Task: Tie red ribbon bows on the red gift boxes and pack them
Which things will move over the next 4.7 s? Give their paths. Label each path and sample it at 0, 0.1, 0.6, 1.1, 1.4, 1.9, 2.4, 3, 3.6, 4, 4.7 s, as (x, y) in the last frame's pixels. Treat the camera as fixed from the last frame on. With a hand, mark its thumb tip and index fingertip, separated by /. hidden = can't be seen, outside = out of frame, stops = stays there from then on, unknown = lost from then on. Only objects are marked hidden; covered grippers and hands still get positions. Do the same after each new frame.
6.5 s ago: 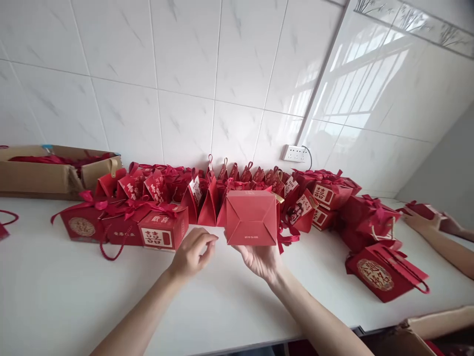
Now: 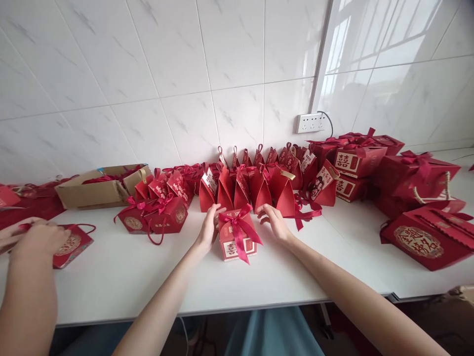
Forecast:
red gift box with ribbon bow: (237, 235) (239, 234) (239, 232) (240, 231) (239, 232) (240, 232) (241, 232) (245, 210) (245, 208) (244, 209) (243, 211)
left hand: (214, 203)/(221, 205) (219, 202)/(225, 202) (231, 212)/(231, 214) (227, 213)/(224, 224) (225, 215)/(224, 224) (225, 215)/(223, 225) (228, 214)/(225, 224) (233, 210)/(231, 217) (243, 220)/(240, 225) (231, 209)/(230, 213) (234, 213)/(233, 215)
right hand: (264, 203)/(258, 215) (263, 205)/(257, 215) (250, 201)/(262, 215) (251, 208)/(262, 223) (251, 210)/(263, 224) (251, 214)/(264, 227) (253, 245)/(248, 206) (256, 228)/(254, 192) stops

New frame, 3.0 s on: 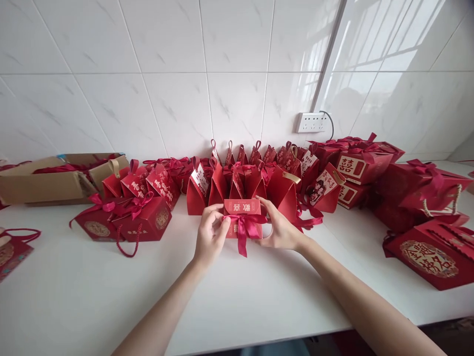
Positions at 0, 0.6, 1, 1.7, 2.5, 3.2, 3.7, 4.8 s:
left hand: (228, 219)/(225, 227) (241, 232)/(236, 237) (226, 218)/(225, 222) (230, 223)/(228, 225) (228, 225)/(228, 225) (237, 233)/(240, 234) (239, 235)/(240, 234) (236, 232)/(238, 232)

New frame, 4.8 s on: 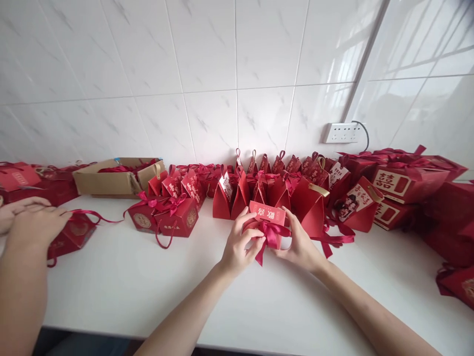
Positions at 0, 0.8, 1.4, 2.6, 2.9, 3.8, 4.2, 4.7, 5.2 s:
left hand: (260, 237)/(262, 237) (260, 237)/(259, 235) (259, 236)/(260, 235) (263, 238)/(261, 237) (262, 238)/(261, 235) (267, 245)/(269, 245) (270, 250)/(272, 250) (270, 254)/(270, 255) (268, 259)/(269, 261)
right hand: (270, 244)/(280, 207) (271, 245)/(281, 208) (271, 244)/(282, 207) (272, 246)/(282, 208) (271, 247)/(282, 208) (270, 251)/(285, 206) (272, 252)/(289, 206) (271, 255)/(291, 206) (272, 259)/(295, 207)

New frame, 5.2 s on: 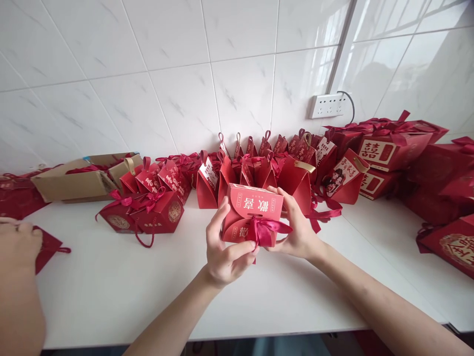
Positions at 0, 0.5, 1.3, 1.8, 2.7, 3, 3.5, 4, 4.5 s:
left hand: (251, 247)/(252, 248) (248, 244)/(251, 246) (248, 242)/(252, 243) (229, 222)/(231, 222) (247, 231)/(245, 229) (247, 232)/(245, 229) (249, 233)/(247, 230) (250, 238)/(252, 237) (250, 237)/(251, 239)
right hand: (258, 245)/(277, 188) (259, 240)/(279, 187) (257, 243)/(277, 186) (260, 236)/(272, 187) (260, 229)/(270, 189) (260, 229)/(270, 188) (261, 230)/(270, 189) (258, 238)/(274, 188) (258, 238)/(275, 188)

